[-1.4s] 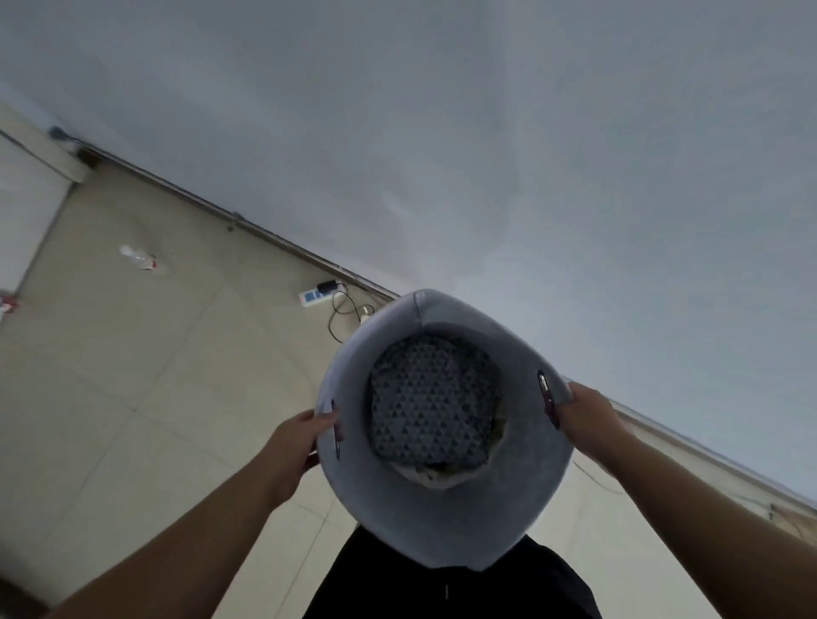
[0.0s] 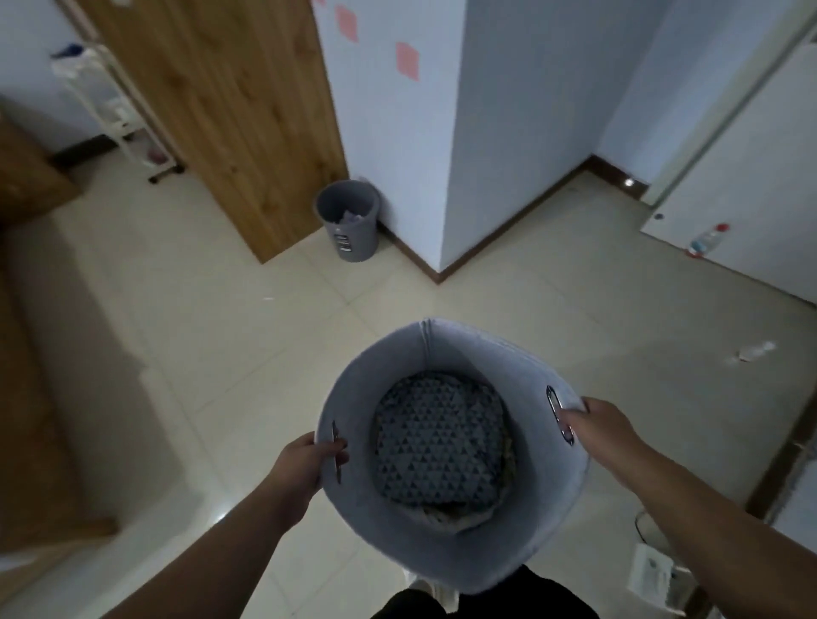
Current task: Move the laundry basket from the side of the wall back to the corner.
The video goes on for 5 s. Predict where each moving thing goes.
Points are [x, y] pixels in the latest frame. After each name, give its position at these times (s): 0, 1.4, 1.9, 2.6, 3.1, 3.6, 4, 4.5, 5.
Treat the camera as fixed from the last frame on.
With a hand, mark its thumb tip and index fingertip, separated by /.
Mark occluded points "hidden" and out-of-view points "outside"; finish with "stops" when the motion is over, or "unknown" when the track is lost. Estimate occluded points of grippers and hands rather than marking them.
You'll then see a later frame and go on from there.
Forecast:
grey felt laundry basket with clothes: [451, 453] [178, 302] [112, 231] [7, 168] outside outside outside outside outside
left hand: [343, 449]/[343, 444] [86, 357]/[89, 358] [21, 282]/[25, 285] outside outside outside outside outside outside
right hand: [564, 421]/[567, 436] [249, 235]/[254, 241] [178, 176]/[176, 176] [72, 122]/[66, 120] [39, 98]/[36, 95] [9, 69]/outside outside [8, 31]/[4, 33] [36, 54]/[28, 51]

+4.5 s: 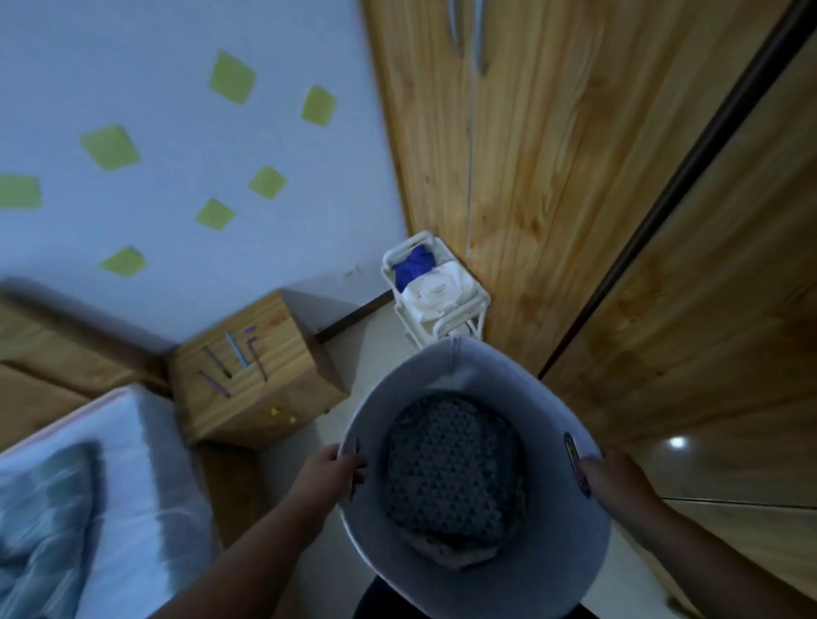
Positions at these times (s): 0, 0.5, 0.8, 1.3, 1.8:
grey felt laundry basket with clothes: [470, 481] [467, 412] [478, 405] [484, 409] [480, 414]
left hand: [360, 464]/[364, 461] [395, 356]/[399, 362] [428, 355]/[431, 355] [439, 375]/[444, 372] [440, 383]/[447, 380]
right hand: [579, 462]/[585, 481] [570, 456]/[565, 459] [551, 458]/[550, 458] [537, 455]/[539, 457] [527, 449]/[532, 454]

